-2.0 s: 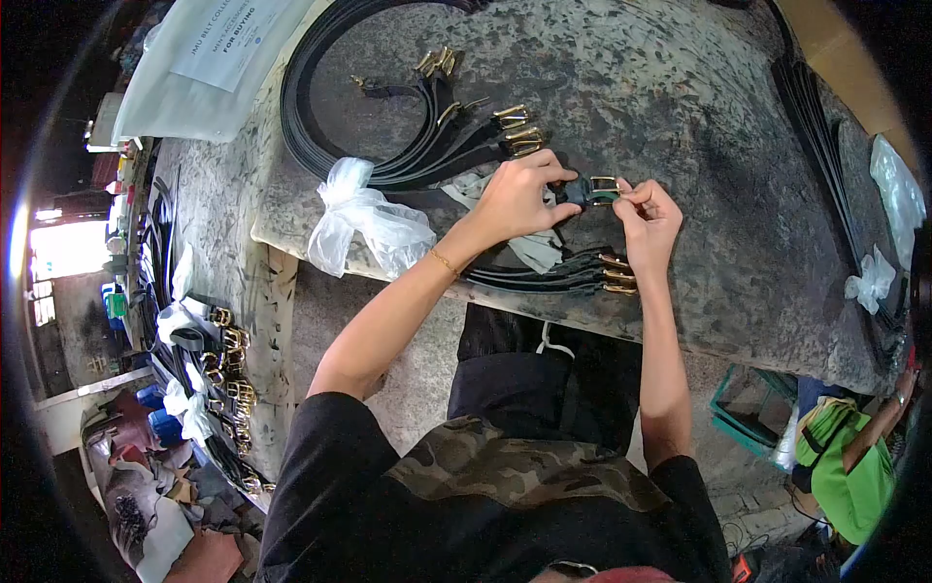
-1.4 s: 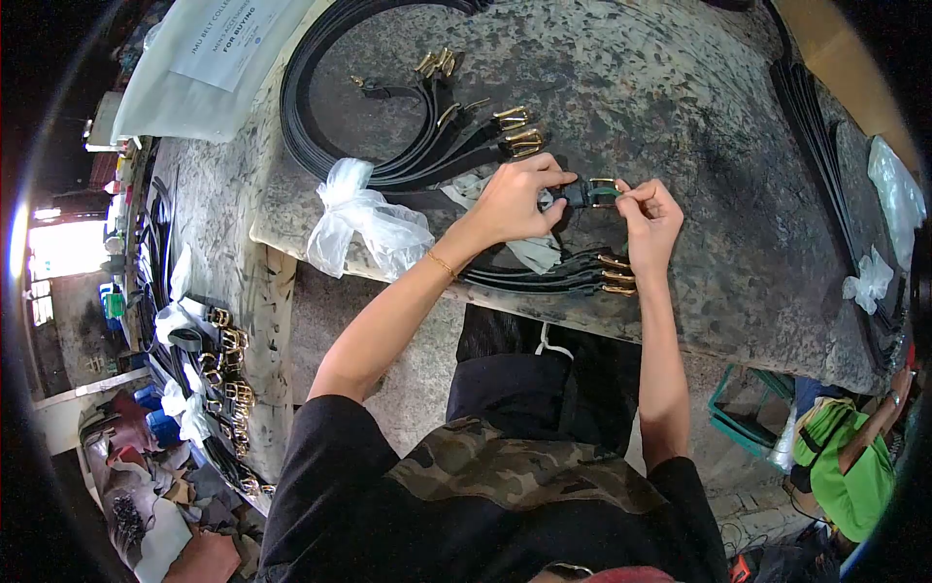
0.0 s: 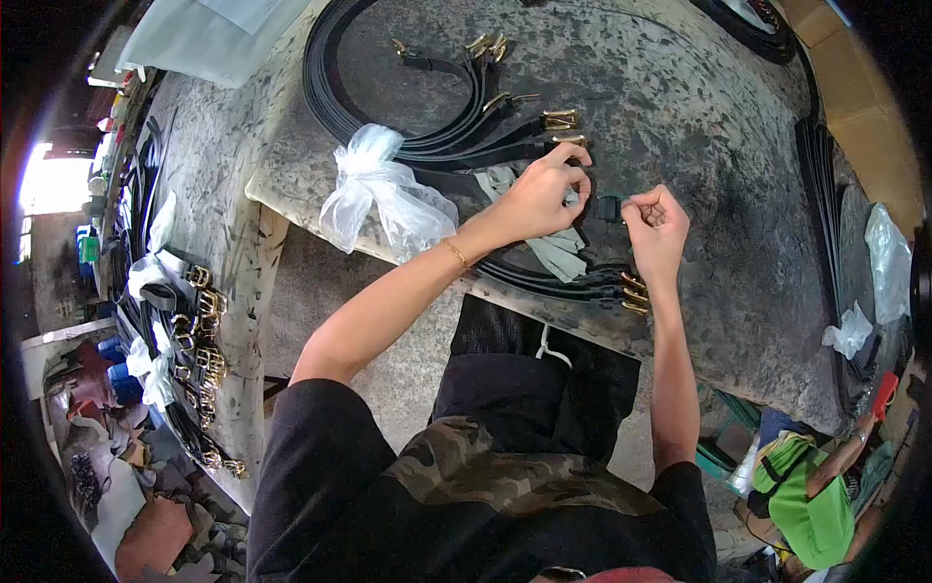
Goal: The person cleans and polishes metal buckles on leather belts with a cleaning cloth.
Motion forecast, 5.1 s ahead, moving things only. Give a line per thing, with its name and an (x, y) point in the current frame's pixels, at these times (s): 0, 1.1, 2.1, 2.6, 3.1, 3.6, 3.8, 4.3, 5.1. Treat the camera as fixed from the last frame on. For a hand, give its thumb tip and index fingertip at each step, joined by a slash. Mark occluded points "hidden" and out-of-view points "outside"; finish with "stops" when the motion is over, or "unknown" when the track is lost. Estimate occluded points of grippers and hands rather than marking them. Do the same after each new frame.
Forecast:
grey cleaning cloth: (556, 252) (626, 129) (605, 246) (635, 215) (632, 233) (628, 243) (604, 256) stops
curved green stick with glowing tip: (626, 208) (644, 203) (681, 200) (684, 200) (689, 203) (687, 199) (686, 198) (681, 198) (765, 313)
black leather belt with gold buckle: (601, 208) (587, 204) (602, 208) (465, 178) (527, 187) (619, 212) (609, 213) stops
left hand: (581, 200)/(581, 194) (676, 95)/(663, 82) (560, 234)/(590, 228) (623, 207)/(609, 179) (613, 211)/(619, 194) (607, 236)/(620, 232) (580, 253)/(579, 246) (576, 240)/(605, 222) (592, 230)/(615, 197)
right hand: (626, 200)/(635, 209) (652, 208)/(660, 218) (689, 210)/(690, 225) (691, 209)/(691, 220) (694, 211)/(694, 221) (692, 209)/(691, 221) (690, 207)/(689, 217) (688, 207)/(686, 214) (765, 327)/(772, 317)

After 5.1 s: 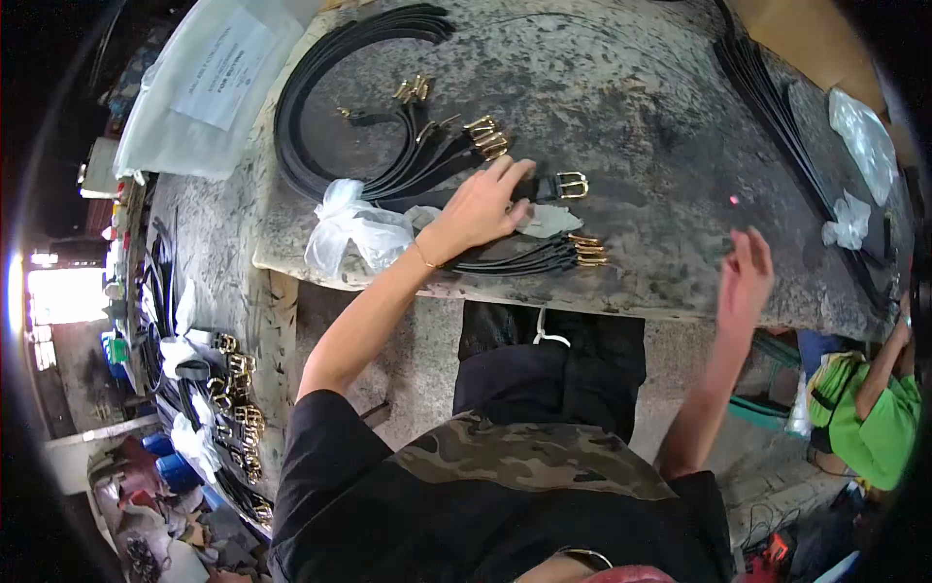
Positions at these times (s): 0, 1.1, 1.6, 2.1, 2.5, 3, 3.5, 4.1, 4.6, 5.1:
grey cleaning cloth: (545, 220) (457, 278) (536, 170) (548, 176) (543, 178) (525, 164) (530, 166) (526, 166) (436, 206) (462, 264)
curved green stick with glowing tip: (732, 226) (747, 306) (776, 315) (781, 336) (777, 316) (742, 258) stops
black leather belt with gold buckle: (539, 188) (530, 210) (530, 210) (584, 218) (566, 215) (539, 186) (542, 192) (548, 208) (534, 236) (534, 236)
left hand: (527, 206)/(538, 172) (437, 198)/(452, 191) (545, 221)/(547, 184) (534, 224)/(558, 194) (533, 225)/(537, 189) (530, 213)/(521, 189) (532, 217)/(526, 200) (528, 218)/(542, 193) (418, 177)/(421, 179) (528, 274)/(520, 247)
right hand: (737, 238)/(744, 227) (750, 332)/(750, 317) (771, 335)/(779, 328) (777, 348)/(779, 334) (774, 333)/(771, 327) (743, 273)/(738, 266) (739, 270)/(737, 264) stops

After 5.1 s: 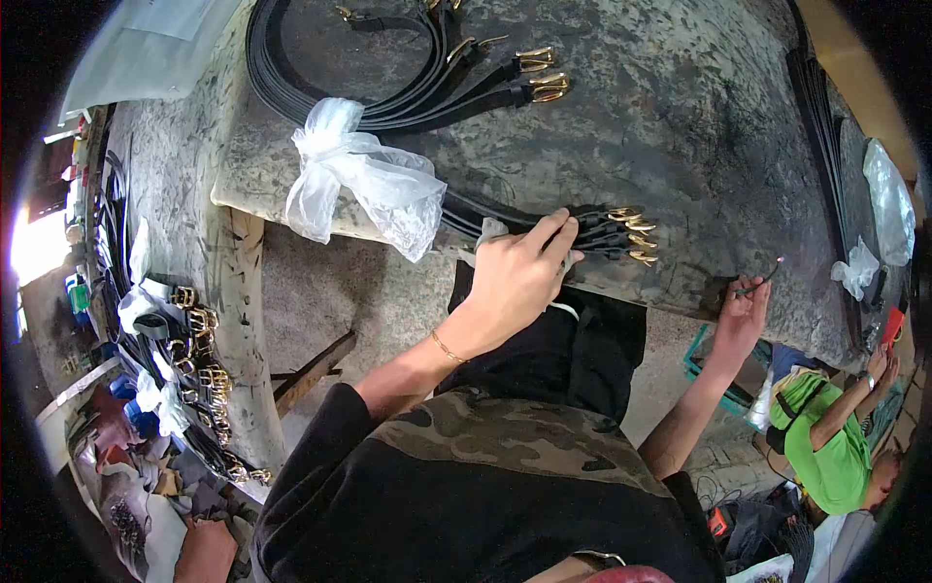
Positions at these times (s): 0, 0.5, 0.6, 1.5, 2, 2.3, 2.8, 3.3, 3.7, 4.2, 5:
grey cleaning cloth: (494, 233) (563, 256) (558, 232) (493, 240) (493, 237) (494, 226) (490, 231) (454, 205) (518, 178) (557, 204) (504, 186)
curved green stick with glowing tip: (767, 277) (769, 276) (768, 277) (766, 283) (768, 281) (768, 282) (768, 285) (768, 277) (772, 246) (661, 101) (652, 113)
black leather belt with gold buckle: (488, 102) (488, 102) (488, 102) (488, 102) (488, 102) (488, 102) (488, 102) (517, 93) (496, 142) (490, 146) (490, 137)
left hand: (574, 259)/(573, 227) (575, 253)/(568, 229) (573, 232)/(563, 207) (564, 267)/(580, 228) (562, 269)/(578, 228) (566, 261)/(592, 214) (573, 260)/(590, 214) (499, 105)/(499, 87) (598, 150)/(604, 133) (582, 163)/(571, 175) (585, 138)/(584, 133)
right hand: (765, 289)/(763, 281) (764, 290)/(762, 282) (764, 291)/(763, 281) (763, 290)/(762, 287) (763, 291)/(762, 287) (763, 292)/(762, 288) (763, 292)/(761, 288) (764, 292)/(763, 285) (770, 263)/(769, 252) (670, 114)/(666, 105) (669, 123)/(668, 119)

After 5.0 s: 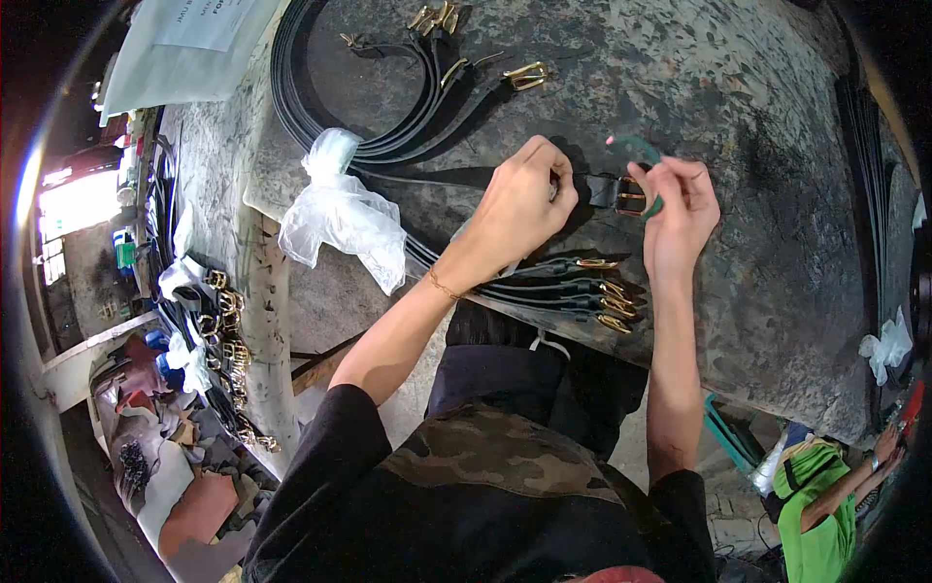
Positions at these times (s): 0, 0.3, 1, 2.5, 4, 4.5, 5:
grey cleaning cloth: (469, 230) (464, 231) (468, 226) (467, 229) (493, 220) (488, 224) (487, 225)
curved green stick with glowing tip: (645, 152) (615, 171) (660, 162) (621, 191) (686, 180) (644, 195) (642, 198)
black leather belt with gold buckle: (466, 176) (458, 177) (464, 177) (467, 176) (486, 176) stops
left hand: (563, 181)/(562, 175) (560, 177)/(558, 171) (585, 199)/(583, 176) (566, 193)/(564, 189) (614, 202)/(615, 189) (594, 187)/(591, 184) (594, 188)/(591, 184)
right hand: (664, 165)/(665, 159) (632, 182)/(642, 185) (669, 176)/(675, 180) (644, 201)/(647, 202) (698, 196)/(697, 194) (664, 200)/(671, 215) (660, 204)/(671, 220)

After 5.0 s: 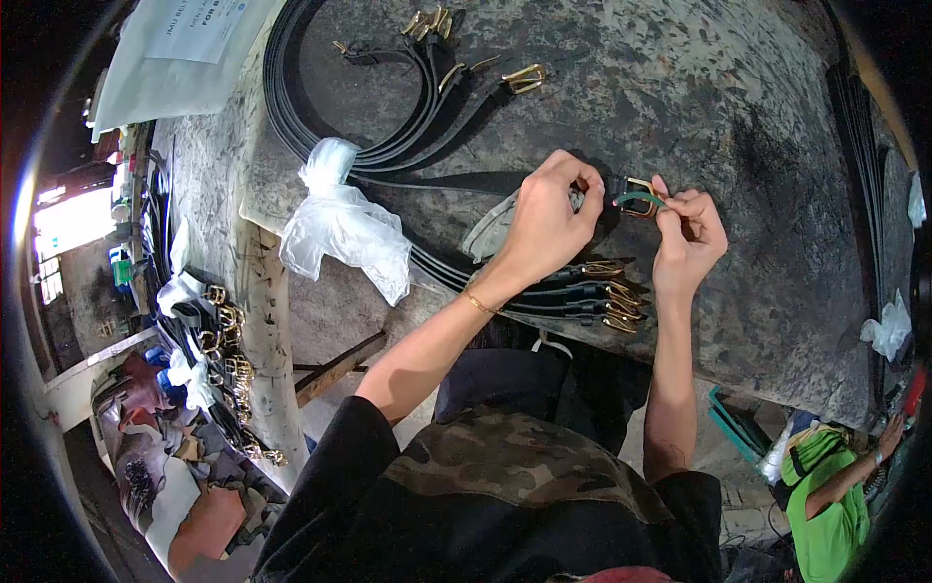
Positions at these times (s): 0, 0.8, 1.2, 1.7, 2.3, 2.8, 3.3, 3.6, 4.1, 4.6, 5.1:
grey cleaning cloth: (491, 230) (533, 202) (624, 211) (620, 209) (626, 212) (628, 224) (624, 209) (618, 224) (604, 214) (607, 201) (599, 248)
curved green stick with glowing tip: (644, 197) (691, 186) (743, 194) (796, 414) (781, 409) (763, 175) (686, 124) (659, 124) (657, 123) (668, 124) (677, 124)
black leather belt with gold buckle: (484, 182) (591, 162) (485, 212) (478, 224) (484, 224) (483, 215) (482, 211) (475, 216) (449, 220) (460, 213) (458, 222)
left hand: (596, 189)/(593, 186) (500, 202)/(515, 161) (613, 226)/(635, 191) (614, 212)/(612, 191) (617, 210)/(619, 177) (606, 228)/(620, 207) (613, 221)/(622, 187) (595, 235)/(617, 204) (571, 227)/(571, 204) (573, 192)/(588, 169) (552, 254)/(557, 250)
right hand: (662, 202)/(673, 218) (705, 196)/(706, 201) (748, 219)/(751, 208) (784, 425)/(797, 418) (769, 422)/(776, 415) (762, 212)/(766, 191) (687, 145)/(693, 135) (668, 145)/(671, 135) (663, 145)/(667, 136) (675, 148)/(678, 139) (680, 150)/(684, 142)

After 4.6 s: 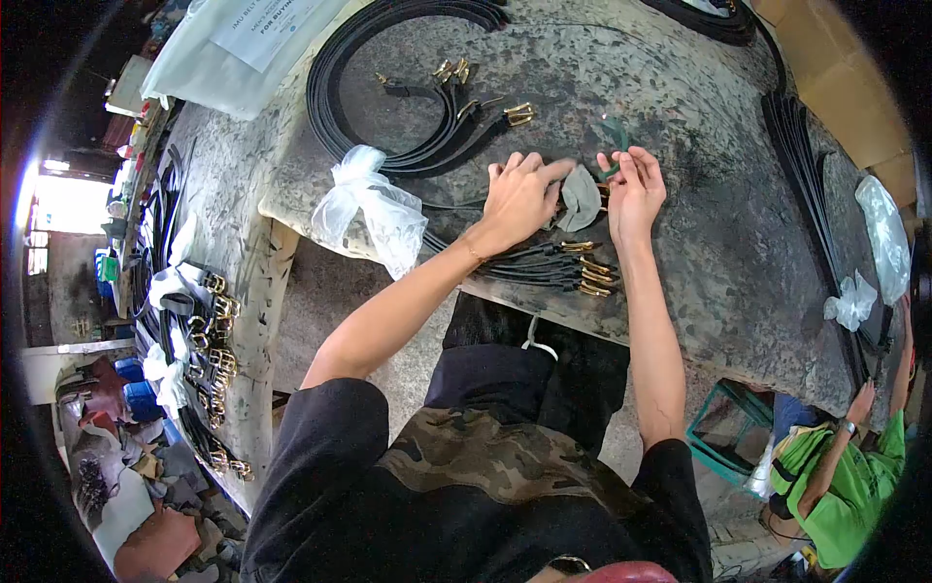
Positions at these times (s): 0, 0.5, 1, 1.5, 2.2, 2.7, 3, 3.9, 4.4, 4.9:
grey cleaning cloth: (578, 198) (573, 227) (570, 226) (570, 226) (569, 222) (586, 223) (582, 220) stops
curved green stick with glowing tip: (619, 138) (626, 139) (626, 137) (626, 139) (661, 146) (652, 148) (667, 139) (617, 172) (611, 179) (610, 182)
black leather belt with gold buckle: (466, 206) (466, 208) (468, 205) (466, 206) (463, 195) (485, 191) (483, 189) (482, 182) stops
left hand: (552, 191)/(563, 175) (537, 232)/(541, 230) (553, 217)/(564, 204) (555, 217)/(564, 188) (554, 184)/(556, 173) (596, 181)/(595, 175) (580, 171)/(577, 168) (574, 182)/(574, 177) stops
right hand: (625, 155)/(627, 149) (629, 156)/(632, 152) (628, 156)/(632, 150) (628, 155)/(632, 150) (665, 165)/(668, 156) (654, 165)/(657, 160) (665, 163)/(671, 156) (626, 191)/(631, 180) (617, 195)/(621, 190) (614, 197)/(617, 192)

